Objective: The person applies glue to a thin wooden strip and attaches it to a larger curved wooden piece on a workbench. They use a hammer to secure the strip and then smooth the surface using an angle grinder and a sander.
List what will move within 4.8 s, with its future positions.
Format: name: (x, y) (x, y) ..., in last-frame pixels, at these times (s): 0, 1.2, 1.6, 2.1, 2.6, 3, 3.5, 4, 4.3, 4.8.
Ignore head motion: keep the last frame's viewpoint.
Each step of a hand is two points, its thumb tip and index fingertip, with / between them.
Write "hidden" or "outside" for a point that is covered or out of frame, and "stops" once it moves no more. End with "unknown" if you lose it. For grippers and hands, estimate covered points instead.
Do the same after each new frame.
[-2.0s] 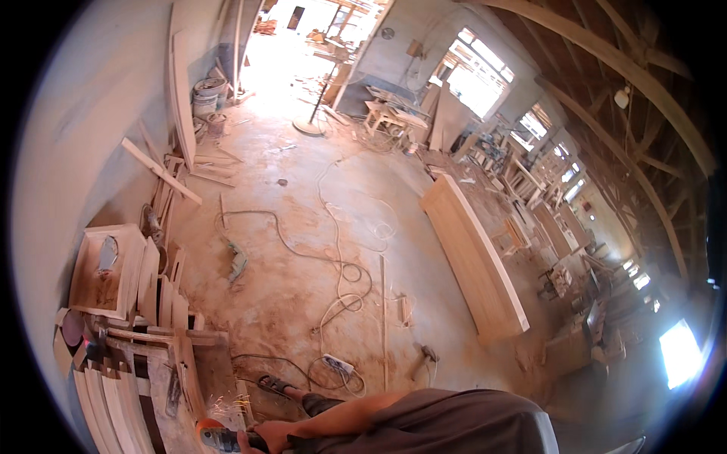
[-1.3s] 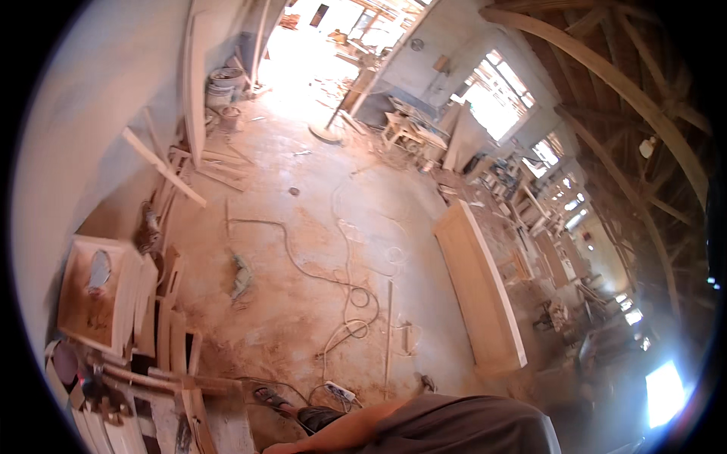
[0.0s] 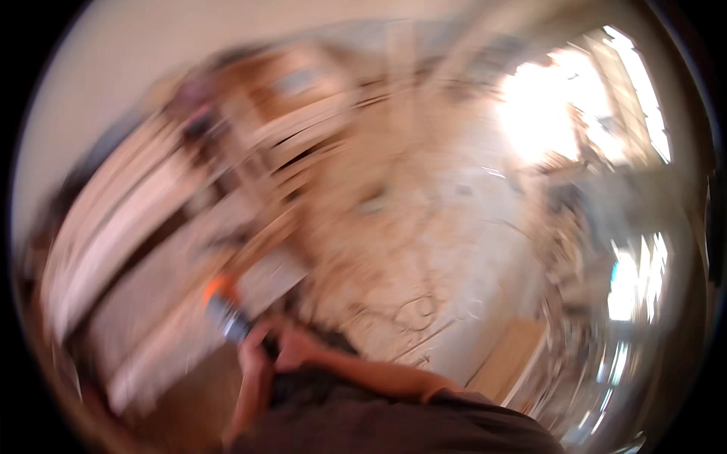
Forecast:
grey angle grinder with orange disc: (236, 326) (229, 330) (227, 331) (226, 330) (234, 324) (232, 325) (235, 326) (241, 321) (240, 324) (249, 302)
left hand: (262, 327)/(270, 321) (246, 339)/(248, 336) (245, 339)/(247, 335) (245, 339)/(248, 332) (250, 336)/(253, 330) (251, 336)/(253, 328) (257, 335)/(259, 330) (258, 332)/(262, 330) (259, 332)/(260, 330) (269, 310)/(270, 307)
right hand: (279, 363)/(282, 348) (251, 373)/(252, 345) (249, 373)/(251, 346) (250, 374)/(251, 347) (253, 372)/(254, 343) (253, 372)/(254, 344) (259, 370)/(260, 342) (261, 367)/(263, 339) (260, 367)/(265, 339) (267, 345)/(269, 316)

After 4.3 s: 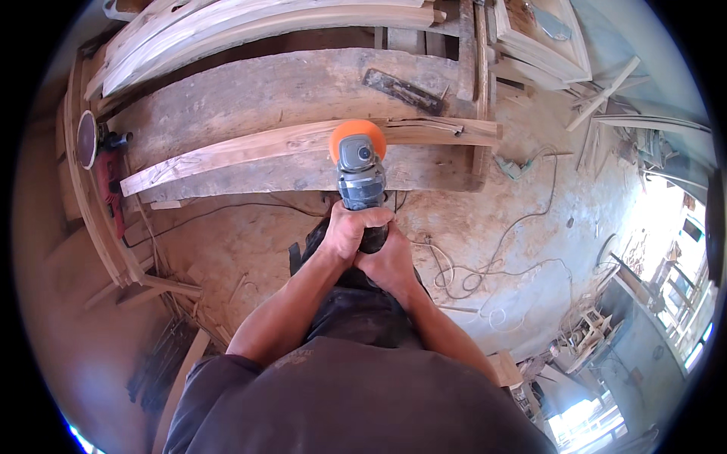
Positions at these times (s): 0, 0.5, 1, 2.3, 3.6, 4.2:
grey angle grinder with orange disc: (362, 190) (392, 173) (427, 177) (418, 169) (438, 179) (443, 177)
left hand: (386, 213)/(384, 211) (414, 198)/(412, 195) (445, 203)/(442, 202) (442, 194)/(439, 191) (457, 205)/(451, 202) (456, 205)/(451, 204)
right hand: (349, 249)/(372, 221) (378, 231)/(399, 202) (403, 232)/(422, 209) (399, 225)/(419, 199) (416, 237)/(431, 215) (415, 239)/(429, 219)

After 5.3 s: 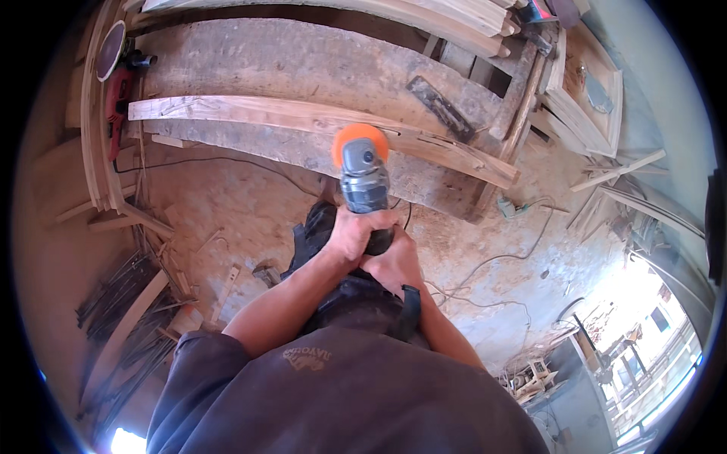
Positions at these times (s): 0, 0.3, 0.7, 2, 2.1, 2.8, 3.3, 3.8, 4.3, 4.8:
grey angle grinder with orange disc: (366, 193) (360, 185) (359, 180) (458, 203) (472, 208) (441, 188) (293, 137) (159, 126) (180, 135) (391, 202)
left hand: (394, 219)/(395, 215) (383, 211)/(386, 210) (382, 207)/(384, 203) (468, 233)/(465, 227) (478, 239)/(474, 232) (455, 215)/(449, 213) (310, 161)/(312, 159) (167, 127)/(175, 128) (186, 143)/(199, 142) (280, 147)/(280, 110)
right hand: (363, 253)/(383, 228) (352, 246)/(374, 219) (350, 241)/(371, 216) (418, 249)/(440, 232) (430, 250)/(446, 239) (408, 239)/(427, 217) (289, 201)/(302, 180) (165, 167)/(175, 148) (184, 183)/(203, 151) (341, 233)/(362, 223)

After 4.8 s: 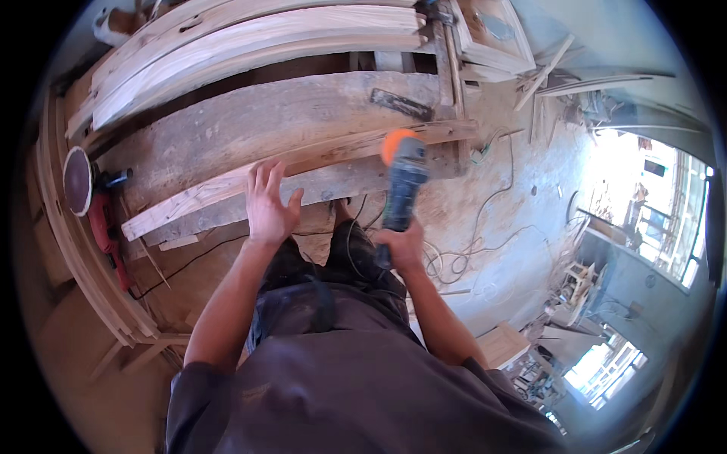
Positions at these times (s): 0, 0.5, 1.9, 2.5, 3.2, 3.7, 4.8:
grey angle grinder with orange disc: (403, 191) (493, 236) (495, 215) (500, 205) (455, 139) (512, 113) (498, 33)
curved wooden piece: (293, 161) (295, 171) (307, 196) (320, 156) (348, 143) (323, 153) (290, 163)
left hand: (298, 193)/(286, 162) (298, 189)/(301, 160) (258, 207)/(262, 184) (289, 176)/(292, 152) (414, 150)/(428, 161) (360, 154)/(360, 150) (312, 289)/(302, 288)
right hand: (380, 234)/(389, 220) (468, 249)/(464, 248) (476, 235)/(469, 236) (475, 232)/(473, 230) (428, 211)/(412, 190) (489, 168)/(507, 137) (504, 56)/(498, 38)

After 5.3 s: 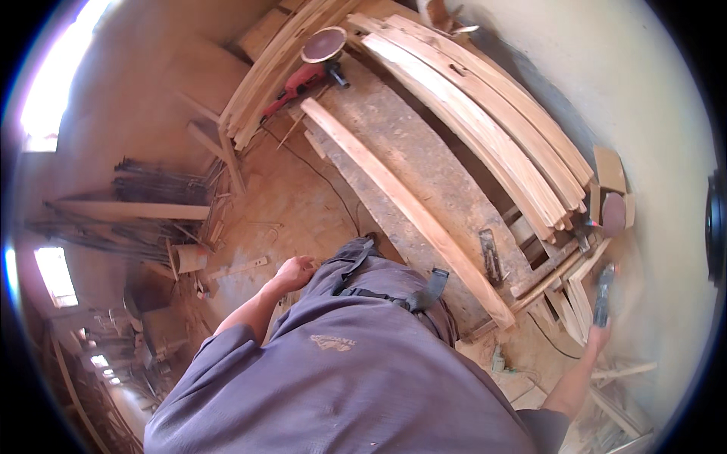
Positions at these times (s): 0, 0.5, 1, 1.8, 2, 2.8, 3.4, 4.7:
red disc sander: (302, 79) (302, 79) (308, 75) (296, 88) (285, 94) (362, 231) (366, 249) (421, 380)
curved wooden piece: (411, 207) (411, 207) (400, 199) (393, 193) (414, 204) (414, 204) (414, 204) (417, 195)
left hand: (316, 271)/(311, 261) (294, 229)/(296, 220) (306, 86)/(301, 74) (308, 85)/(308, 78) (280, 83)/(293, 78) (357, 203)/(376, 212) (341, 152)/(359, 138) (419, 224)/(437, 220)
right hand: (598, 322)/(608, 315) (530, 283)/(543, 271) (414, 223)/(427, 201) (361, 200)/(375, 180) (293, 180)/(316, 166) (328, 290)/(348, 280) (329, 286)/(345, 285) (364, 380)/(368, 382)

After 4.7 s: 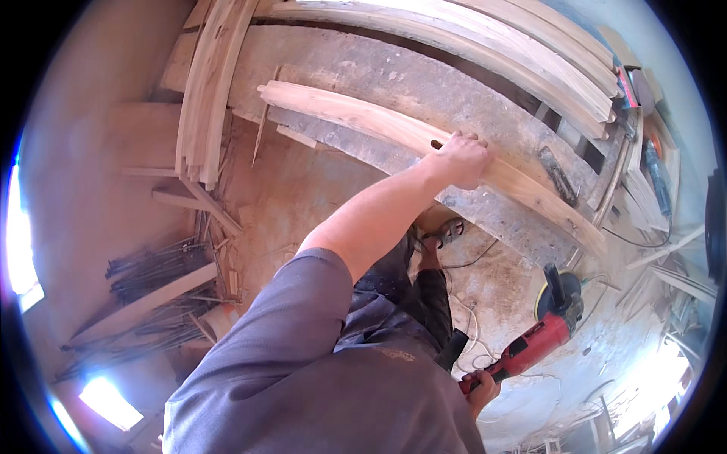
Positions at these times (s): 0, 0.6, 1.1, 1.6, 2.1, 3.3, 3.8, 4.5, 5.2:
red disc sander: (538, 342) (522, 364) (504, 344) (419, 213) (338, 124) (327, 126) (388, 171) (485, 249) (319, 116)
curved wooden piece: (437, 144) (461, 158) (440, 141) stops
left hand: (468, 174)/(485, 161) (466, 169)/(484, 161) (501, 273)/(512, 230) (361, 189)/(361, 180) (284, 132)/(289, 129) (278, 128)/(277, 130) (339, 152)/(330, 151) (438, 214)/(434, 208) (279, 128)/(279, 127)
right hand: (481, 373)/(485, 372) (469, 381)/(471, 381) (438, 372)/(446, 372) (408, 286)/(424, 277) (367, 190)/(374, 197) (352, 191)/(363, 196) (408, 241)/(416, 233) (465, 304)/(469, 301) (348, 178)/(356, 186)

